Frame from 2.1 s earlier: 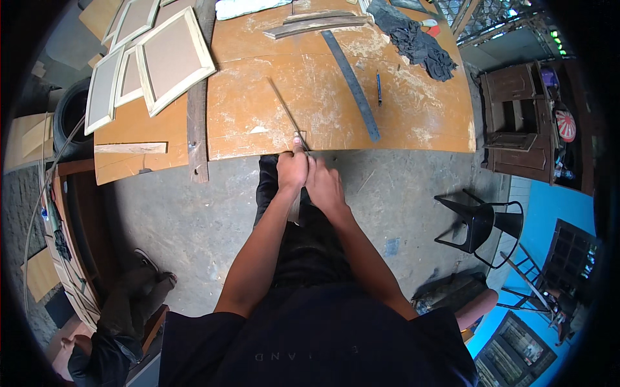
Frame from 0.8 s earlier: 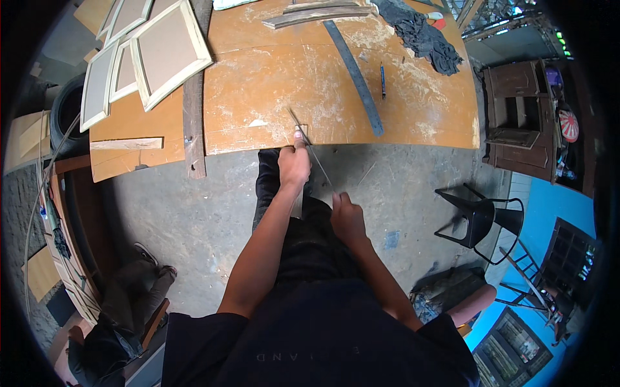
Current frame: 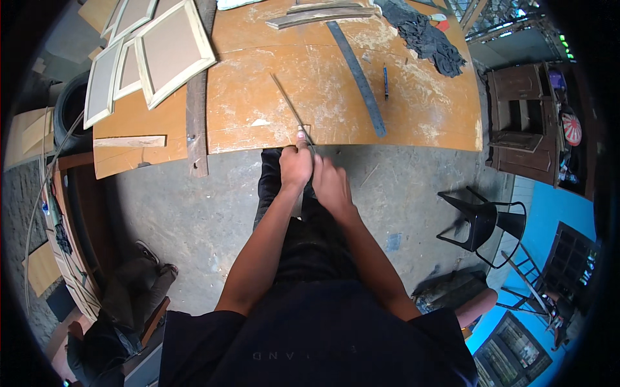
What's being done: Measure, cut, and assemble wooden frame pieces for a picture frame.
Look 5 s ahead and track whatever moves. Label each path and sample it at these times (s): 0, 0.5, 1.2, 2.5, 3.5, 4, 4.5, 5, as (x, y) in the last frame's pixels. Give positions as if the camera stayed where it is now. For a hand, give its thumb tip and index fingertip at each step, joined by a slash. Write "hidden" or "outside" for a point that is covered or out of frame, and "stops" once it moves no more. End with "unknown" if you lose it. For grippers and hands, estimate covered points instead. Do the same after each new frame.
thin metal saw blade: (294, 113) (304, 137) (294, 115) (305, 136) (311, 150) (302, 133) (321, 161) (318, 160)
right hand: (315, 162)/(321, 169) (323, 182)/(329, 189) (315, 165)/(322, 171) (326, 184)/(331, 191) (331, 195)/(335, 202) (322, 180)/(327, 186) (338, 203)/(341, 208) (335, 203)/(338, 210)

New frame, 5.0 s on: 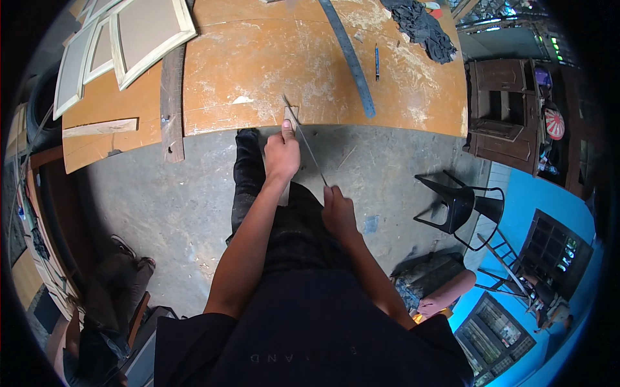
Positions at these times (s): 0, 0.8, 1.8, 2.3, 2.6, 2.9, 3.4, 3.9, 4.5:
thin metal saw blade: (305, 141) (305, 133) (297, 121) (284, 90) (313, 152) (285, 92) (288, 93) (313, 148) (312, 151)
right hand: (323, 187)/(325, 194) (322, 181)/(324, 185) (318, 174)/(320, 181) (305, 142)/(308, 150) (330, 195)/(332, 201) (308, 147)/(310, 149) (311, 154)/(313, 157) (327, 192)/(328, 193) (325, 193)/(327, 195)

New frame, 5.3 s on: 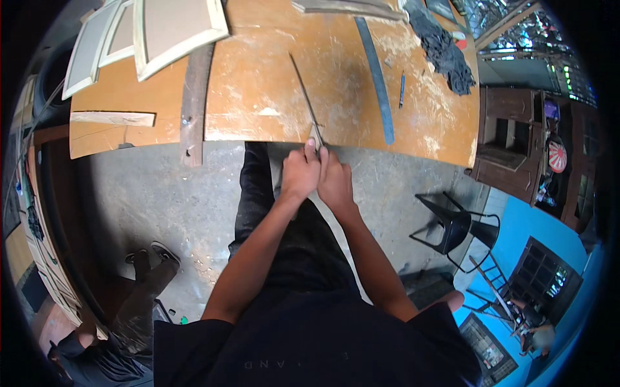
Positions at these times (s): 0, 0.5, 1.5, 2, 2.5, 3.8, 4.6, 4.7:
thin metal saw blade: (307, 99) (310, 111) (330, 171) (321, 146) (311, 108) (326, 157) (323, 134) (312, 97)
right hand: (322, 153)/(323, 163) (324, 177)/(329, 182) (337, 211)/(337, 213) (332, 200)/(335, 204) (326, 169)/(328, 177) (336, 206)/(337, 209) (332, 184)/(334, 187) (323, 168)/(326, 169)

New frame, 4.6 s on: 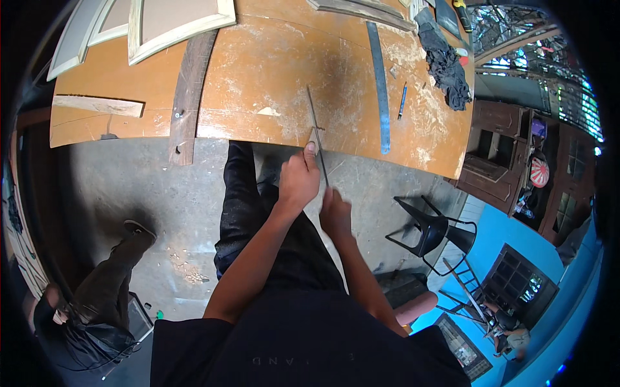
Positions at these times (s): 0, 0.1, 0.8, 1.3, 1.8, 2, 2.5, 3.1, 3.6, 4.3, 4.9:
thin metal saw blade: (318, 136) (311, 98) (314, 108) (319, 103) (324, 150) (317, 109) (318, 103) (322, 123) (317, 110) (314, 101) (313, 107)
right hand: (323, 188)/(324, 191) (315, 171)/(318, 173) (325, 166)/(323, 175) (324, 175)/(323, 177) (329, 199)/(328, 204) (326, 172)/(321, 179) (322, 159)/(320, 167) (329, 177)/(326, 187) (325, 177)/(324, 182) (323, 160)/(320, 167) (322, 173)/(321, 180)

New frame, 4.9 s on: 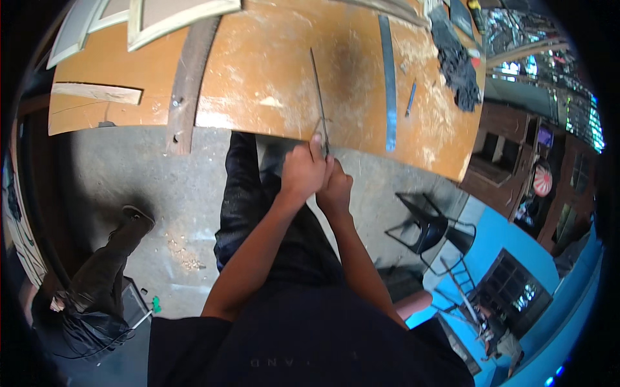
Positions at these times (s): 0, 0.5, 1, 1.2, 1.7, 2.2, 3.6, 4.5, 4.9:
thin metal saw blade: (320, 99) (324, 105) (330, 98) (321, 102) (357, 98) (341, 56) (344, 54) (370, 49) (406, 39)
pale mitred wooden strip: (306, 169) (306, 169) (311, 169) (307, 169) (291, 171) (285, 116) (320, 55) (303, 75) (301, 76)
left hand: (321, 139)/(317, 155) (320, 136)/(316, 156) (322, 137)/(319, 154) (319, 136)/(316, 155) (297, 132)/(304, 146) (280, 76)/(284, 90) (279, 47)/(270, 39) (275, 72)/(279, 49) (298, 92)/(308, 70)
right hand: (325, 167)/(324, 174) (326, 165)/(324, 171) (324, 173)/(325, 174) (329, 161)/(324, 169) (359, 154)/(359, 161) (349, 113)/(359, 108) (364, 78)/(365, 68) (363, 109)/(367, 105) (376, 115)/(380, 111)

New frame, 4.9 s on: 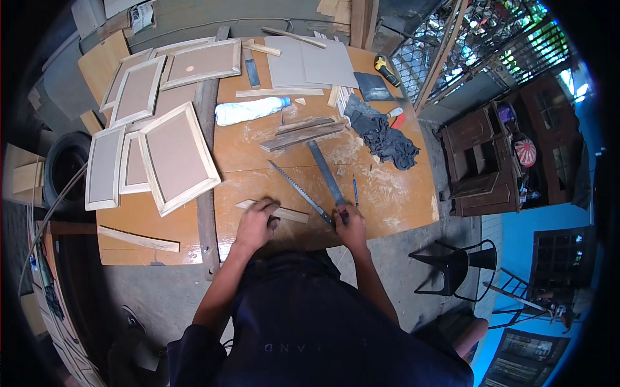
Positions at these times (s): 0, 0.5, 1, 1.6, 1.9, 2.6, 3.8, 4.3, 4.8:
pale mitred wooden strip: (274, 211) (264, 206) (261, 207) (257, 215) stops
dark weathered wooden strip: (305, 131) (305, 131) (301, 134) (294, 179) (294, 180) (292, 176) stops
left hand: (276, 222)/(277, 205) (271, 210)/(269, 201) (260, 202)/(246, 178) (256, 209)/(247, 185) stops
right hand: (337, 214)/(339, 209) (314, 184)/(315, 177) (291, 155)/(278, 141) (282, 185)/(270, 175) stops

